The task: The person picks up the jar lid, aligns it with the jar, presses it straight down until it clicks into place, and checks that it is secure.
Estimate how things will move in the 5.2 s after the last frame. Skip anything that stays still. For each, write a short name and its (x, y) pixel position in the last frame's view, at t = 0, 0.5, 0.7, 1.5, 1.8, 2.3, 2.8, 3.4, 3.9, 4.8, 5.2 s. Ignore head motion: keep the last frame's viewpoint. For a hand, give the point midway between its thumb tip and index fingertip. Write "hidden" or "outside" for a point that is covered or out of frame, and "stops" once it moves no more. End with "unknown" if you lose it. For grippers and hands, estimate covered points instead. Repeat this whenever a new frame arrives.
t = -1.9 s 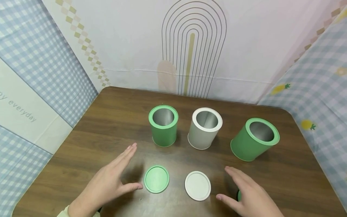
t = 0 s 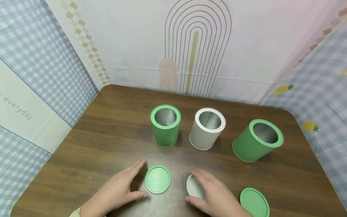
green round lid: (158, 180) (158, 180) (158, 180) (158, 180) (158, 180) (159, 180) (160, 181) (161, 178) (161, 176) (163, 173) (163, 172)
left hand: (149, 175) (151, 178) (152, 178) (152, 178) (154, 178) (155, 177) (156, 179) (158, 177) (158, 176) (160, 174) (160, 173)
right hand: (189, 184) (182, 184) (180, 185) (176, 185) (173, 186) (170, 186) (170, 185) (170, 181) (171, 178) (172, 175) (172, 173)

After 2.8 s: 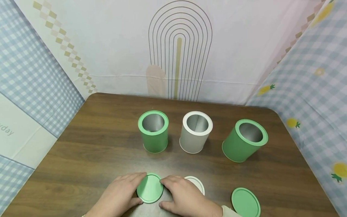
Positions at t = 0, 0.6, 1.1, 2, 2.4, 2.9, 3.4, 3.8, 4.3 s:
green round lid: (150, 188) (151, 185) (151, 183) (153, 180) (153, 179) (152, 178) (151, 175) (150, 173) (149, 170)
left hand: (147, 186) (149, 184) (148, 183) (150, 181) (150, 180) (148, 179) (147, 177) (145, 175) (145, 172)
right hand: (161, 192) (161, 188) (162, 184) (162, 181) (162, 179) (162, 179) (160, 177) (160, 175) (159, 173)

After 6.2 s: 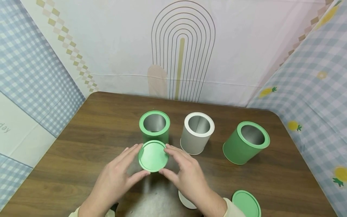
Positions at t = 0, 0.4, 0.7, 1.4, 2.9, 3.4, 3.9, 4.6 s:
green round lid: (153, 156) (153, 154) (153, 151) (153, 145) (152, 136) (152, 134) (153, 130) (155, 124)
left hand: (149, 158) (147, 156) (147, 153) (147, 147) (146, 139) (147, 137) (148, 134) (150, 126)
right hand: (163, 161) (163, 160) (164, 157) (165, 151) (161, 142) (161, 139) (162, 134) (163, 127)

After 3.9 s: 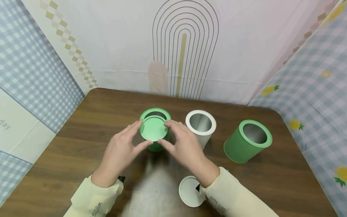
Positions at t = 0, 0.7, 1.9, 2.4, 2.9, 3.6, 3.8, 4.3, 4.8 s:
green round lid: (154, 128) (156, 122) stops
left hand: (148, 132) (151, 124) (150, 119) (149, 119) unknown
right hand: (163, 133) (164, 125) (163, 120) stops

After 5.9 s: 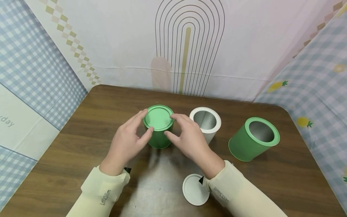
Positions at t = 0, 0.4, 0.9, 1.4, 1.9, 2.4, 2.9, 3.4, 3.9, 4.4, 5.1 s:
left hand: (152, 120) (153, 126) (159, 134) (168, 145) (173, 150) (176, 154) (177, 157) (180, 162) (182, 166) (184, 170) (187, 177)
right hand: (169, 124) (172, 129) (176, 137) (178, 145) (180, 151) (182, 157) (184, 161) (188, 165) (189, 169) (192, 173) (195, 180)

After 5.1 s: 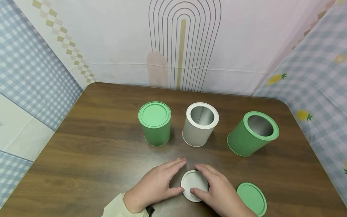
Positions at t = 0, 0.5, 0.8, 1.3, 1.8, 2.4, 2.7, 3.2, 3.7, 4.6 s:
white round lid: (195, 186) (195, 186) (195, 186) (194, 185) (193, 185) (192, 181) (192, 181) (194, 177) (195, 175) (195, 169)
left hand: (185, 174) (185, 181) (186, 182) (186, 185) (185, 184) (187, 179) (187, 178) (187, 175) (188, 172) (187, 168)
right hand: (193, 177) (196, 183) (198, 186) (198, 186) (197, 186) (196, 183) (197, 182) (199, 178) (200, 176) (201, 171)

